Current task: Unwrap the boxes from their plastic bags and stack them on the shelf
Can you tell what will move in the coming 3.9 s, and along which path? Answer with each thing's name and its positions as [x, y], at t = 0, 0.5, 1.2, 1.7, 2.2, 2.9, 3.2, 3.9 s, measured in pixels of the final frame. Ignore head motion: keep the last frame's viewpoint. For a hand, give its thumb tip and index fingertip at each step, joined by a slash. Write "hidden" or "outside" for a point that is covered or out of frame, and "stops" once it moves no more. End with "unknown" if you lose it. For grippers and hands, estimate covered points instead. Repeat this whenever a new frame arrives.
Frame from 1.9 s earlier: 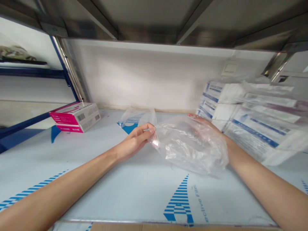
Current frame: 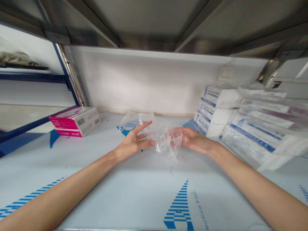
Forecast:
clear plastic bag: [164, 140] [163, 138] [165, 129] [167, 130] [168, 128] [170, 129] [171, 129] [173, 125]
left hand: [156, 141]/[153, 122] [157, 144]/[160, 133] [142, 130]/[143, 129] [140, 135]/[137, 135] [140, 134]/[139, 129] [140, 138]/[141, 133] [142, 136]/[146, 134] [146, 122]/[145, 127]
right hand: [182, 137]/[168, 137] [171, 135]/[173, 135] [197, 121]/[201, 123] [198, 123]/[200, 122] [206, 115]/[206, 114] [206, 119]/[206, 115] [205, 120]/[207, 115] [212, 108]/[214, 104]

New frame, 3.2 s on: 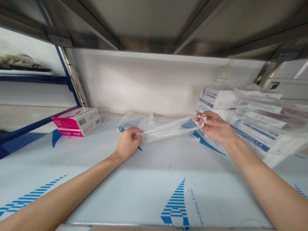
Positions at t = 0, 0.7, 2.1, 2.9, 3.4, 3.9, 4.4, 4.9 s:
clear plastic bag: [169, 129] [170, 126] [164, 160] [138, 110] [135, 119] [140, 124] [142, 130] [141, 129]
left hand: [141, 136]/[145, 134] [145, 123]/[143, 128] [150, 144]/[154, 131] [129, 109]/[129, 101] [128, 117]/[127, 115] [132, 123]/[130, 119] [140, 114]/[140, 111] [143, 124]/[142, 119]
right hand: [201, 121]/[204, 116] [208, 109]/[210, 105] [172, 131]/[171, 127] [151, 103]/[152, 97] [147, 114]/[149, 110] [152, 121]/[154, 116] [145, 114]/[147, 109] [141, 123]/[145, 116]

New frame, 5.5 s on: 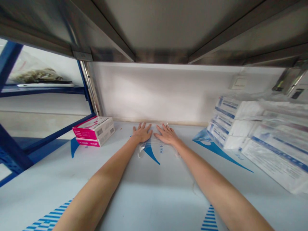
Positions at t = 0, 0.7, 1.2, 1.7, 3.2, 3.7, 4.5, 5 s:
clear plastic bag: [288, 116] [288, 116] [288, 116] [288, 116] [287, 114] [198, 135] [186, 173] [187, 172]
flat pale pink box: [290, 117] [290, 117] [290, 117] [290, 117] [290, 116] [203, 137] [191, 174] [193, 174]
right hand: [154, 133]/[157, 126] [155, 131]/[158, 126] [176, 119]/[171, 122] [179, 141]/[175, 140] outside [235, 135]/[225, 128] [202, 175]/[193, 165] [203, 173]/[193, 157]

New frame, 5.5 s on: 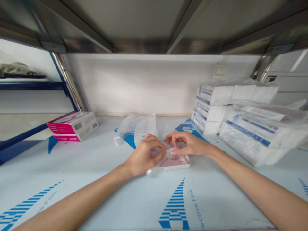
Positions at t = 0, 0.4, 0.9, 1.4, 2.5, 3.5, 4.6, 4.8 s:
clear plastic bag: [168, 157] [167, 153] [168, 153] [168, 154] [169, 154] [171, 147] [168, 151] [169, 149]
flat pale pink box: [173, 158] [169, 157] [169, 156] [170, 156] [170, 156] [171, 154] [167, 152] [169, 150]
left hand: [164, 153]/[167, 153] [156, 137]/[158, 140] [159, 139]/[160, 140] [161, 143]/[164, 143] [160, 144]/[164, 141] [151, 124]/[151, 134] [168, 164]/[164, 151] [169, 163]/[163, 149]
right hand: [172, 155]/[178, 149] [176, 148]/[181, 147] [176, 144]/[179, 143] [173, 143]/[175, 142] [170, 144]/[168, 140] [184, 128]/[179, 116] [178, 147]/[175, 150] [178, 144]/[178, 147]

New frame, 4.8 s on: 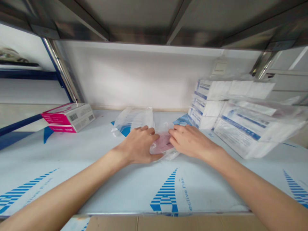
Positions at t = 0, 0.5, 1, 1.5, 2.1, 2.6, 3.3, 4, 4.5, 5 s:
clear plastic bag: [164, 141] [164, 141] [168, 143] [166, 140] [169, 144] [174, 145] [166, 138] stops
flat pale pink box: [163, 142] [164, 142] [168, 139] [165, 140] [167, 142] [172, 137] [158, 101] [45, 98] [46, 107] [46, 106]
left hand: [163, 154]/[158, 141] [160, 154]/[162, 134] [158, 153]/[163, 131] [162, 154]/[160, 132] [163, 154]/[166, 133] [162, 154]/[160, 125] [152, 112]/[140, 90] [26, 90]/[49, 98] [33, 113]/[41, 105] [42, 116]/[42, 106]
right hand: [172, 136]/[173, 140] [166, 131]/[171, 135] [174, 132]/[171, 127] [170, 135]/[170, 134] [169, 135]/[165, 132] [182, 130]/[181, 126] [173, 109]/[179, 105] [57, 111]/[65, 98] [51, 114]/[63, 107] [51, 115]/[63, 107]

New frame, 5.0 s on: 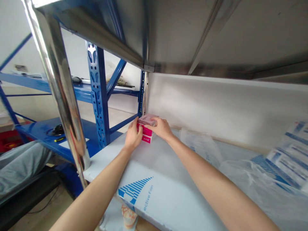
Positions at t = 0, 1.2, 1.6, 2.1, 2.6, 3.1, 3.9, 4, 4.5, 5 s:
clear plastic bag: [201, 144] [201, 144] [201, 144] [201, 144] [207, 146] [207, 148] [225, 149] stops
clear plastic bag: [257, 184] [279, 204] [299, 202] [296, 199] [290, 201] [287, 201] [299, 197] outside [291, 189] [284, 198]
flat pale pink box: [148, 120] [175, 125] stops
left hand: [140, 125]/[139, 117] [248, 175]/[249, 176] [262, 189]/[254, 168] [220, 164]/[212, 158] [214, 157]/[207, 154] [195, 151]/[198, 150] [252, 174]/[257, 161] [275, 195]/[269, 173] [268, 180]/[260, 189] [258, 176]/[237, 171]
right hand: [145, 126]/[149, 120] [269, 191]/[252, 179] [290, 182]/[285, 180] [292, 176]/[282, 169] [282, 180]/[271, 174] [281, 179]/[271, 174] outside/[291, 168] outside/[300, 167] outside outside

